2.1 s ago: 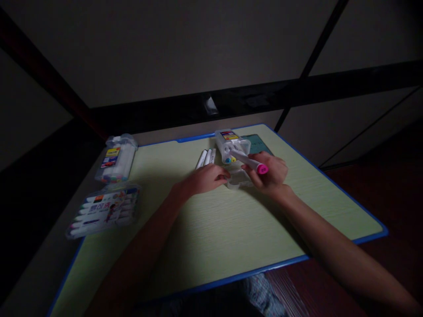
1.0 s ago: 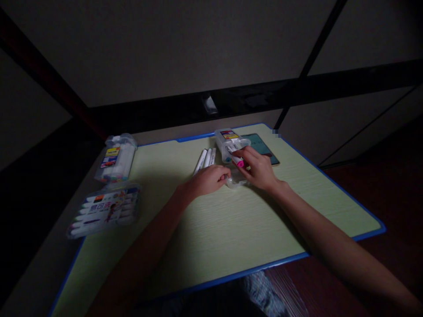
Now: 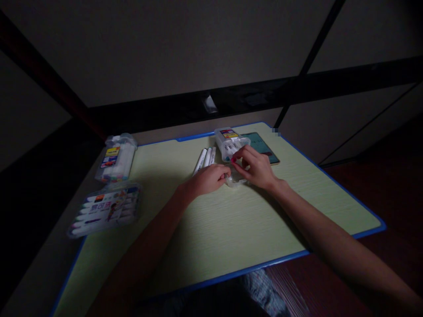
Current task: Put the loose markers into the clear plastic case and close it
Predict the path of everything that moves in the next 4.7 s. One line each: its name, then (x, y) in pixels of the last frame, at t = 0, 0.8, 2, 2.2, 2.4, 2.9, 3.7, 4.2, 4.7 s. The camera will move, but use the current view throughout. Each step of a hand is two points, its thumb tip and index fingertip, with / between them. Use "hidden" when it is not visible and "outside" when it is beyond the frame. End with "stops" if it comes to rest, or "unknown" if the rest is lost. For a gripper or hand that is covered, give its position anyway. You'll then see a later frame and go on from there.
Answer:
left hand: (224, 179)/(229, 180) (225, 179)/(228, 181) (223, 178)/(228, 180) (223, 178)/(228, 180) (223, 178)/(228, 180) (224, 180)/(229, 181) (196, 166)/(194, 169) (199, 170)/(194, 170) (196, 169)/(192, 171)
right hand: (234, 163)/(233, 160) (235, 159)/(232, 153) (233, 156)/(230, 151) (234, 157)/(230, 151) (235, 157)/(231, 152) (238, 155)/(239, 162) (215, 199)/(225, 197) stops

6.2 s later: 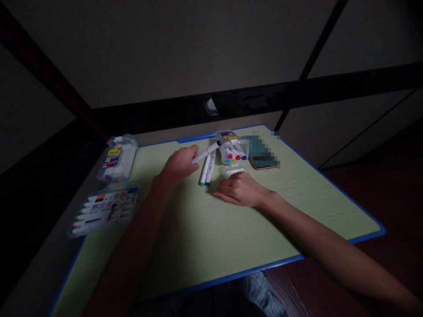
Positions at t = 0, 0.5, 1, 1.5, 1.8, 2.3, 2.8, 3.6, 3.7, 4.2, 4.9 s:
white marker with black cap: (206, 153) (206, 154) (218, 169) (222, 169) (224, 167) (228, 169) (236, 173) (257, 171) (254, 169) (247, 161) (239, 159)
left hand: (193, 164)/(196, 161) (197, 160)/(201, 162) (210, 167)/(215, 169) (216, 168)/(216, 168) (218, 169)/(214, 169) (223, 172)/(218, 170) (221, 174)/(220, 167) (224, 177)/(223, 178) (224, 178)/(225, 177) (232, 187)/(225, 182) (229, 188)/(222, 183)
right hand: (215, 195)/(223, 194) (219, 183)/(227, 187) (220, 179)/(227, 180) (224, 176)/(229, 179) (226, 174)/(230, 175) (226, 175)/(224, 167) (234, 178)/(232, 175) (250, 176)/(255, 176) (247, 174)/(251, 172) (243, 167)/(241, 159) (238, 164)/(235, 156)

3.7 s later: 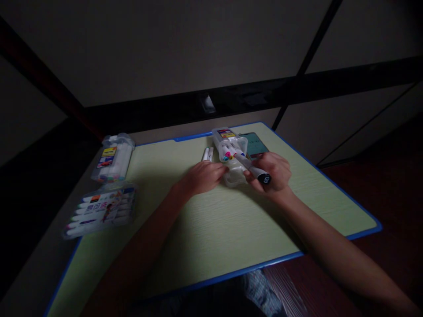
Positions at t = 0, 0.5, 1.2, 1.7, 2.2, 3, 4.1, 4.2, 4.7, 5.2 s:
white marker with black cap: (250, 166) (243, 158) (236, 157) (233, 158) (232, 156) (230, 153) stops
left hand: (222, 176)/(223, 175) (230, 185)/(223, 181) stops
right hand: (245, 172)/(248, 170) (240, 164)/(239, 156) (235, 162)/(232, 154) (236, 162)/(230, 154) (234, 161)/(230, 150) (234, 160)/(231, 151) (234, 157)/(232, 149) (234, 157)/(232, 149) (236, 157)/(232, 150) (239, 158)/(241, 166)

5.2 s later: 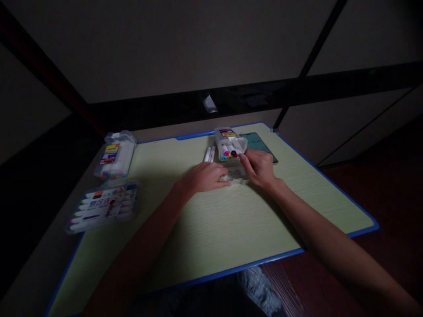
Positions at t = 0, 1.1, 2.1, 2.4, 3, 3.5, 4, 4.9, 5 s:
white marker with green cap: (208, 156) (208, 156) (208, 156) (204, 164) (203, 164) (200, 165) (197, 164) (207, 140) (210, 141)
left hand: (228, 185)/(222, 180) (221, 179)/(222, 179) (202, 166)/(199, 170) (204, 169)/(198, 172) (203, 170)/(197, 172) (200, 174)/(195, 171) (195, 170)/(192, 170) (210, 144)/(210, 150) (212, 145)/(213, 150)
right hand: (240, 157)/(242, 166) (227, 186)/(239, 197) (222, 188)/(235, 198) (220, 190)/(234, 198) (219, 190)/(233, 197) (219, 190)/(232, 196) (219, 190)/(233, 197) (219, 189)/(231, 194) (219, 188)/(231, 193)

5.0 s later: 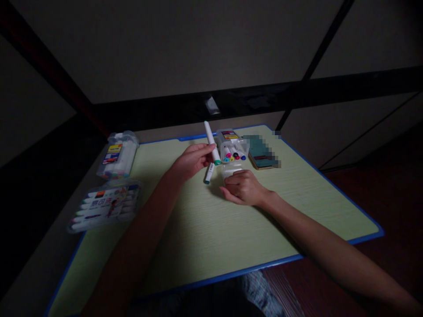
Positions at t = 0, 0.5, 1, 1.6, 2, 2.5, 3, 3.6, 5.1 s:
white marker with green cap: (212, 143) (219, 149) (224, 153) (232, 163) (230, 163) (232, 163) (235, 162) (242, 154) (239, 151)
left hand: (214, 146)/(215, 151) (221, 152)/(224, 155) (225, 163)/(227, 161) (233, 170)/(231, 170) (235, 165)/(232, 161) (234, 159)/(229, 163) (229, 162)/(228, 167) (229, 187)/(229, 186) (229, 187)/(229, 187)
right hand: (220, 190)/(232, 195) (226, 176)/(230, 182) (224, 183)/(222, 181) (225, 182)/(222, 180) (226, 181)/(221, 176) (228, 179)/(223, 171) (231, 176)/(227, 168) (243, 164)/(241, 157) (239, 158)/(238, 149)

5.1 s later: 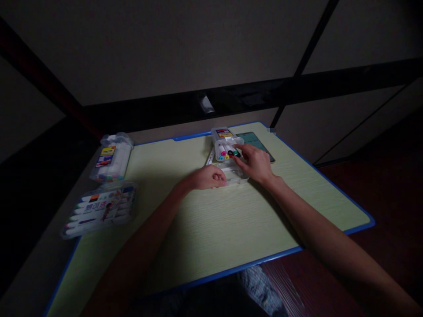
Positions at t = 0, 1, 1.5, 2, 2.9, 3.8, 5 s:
left hand: (226, 186)/(226, 185) (225, 185)/(226, 185) (226, 185)/(226, 186) (227, 185)/(227, 185) (226, 185)/(227, 186) (226, 185)/(226, 186) (208, 166)/(202, 170)
right hand: (235, 156)/(234, 147) (236, 156)/(234, 149) (234, 156)/(234, 147) (233, 156)/(231, 147) (231, 155)/(231, 148) (236, 156)/(234, 149) (209, 194)/(218, 193)

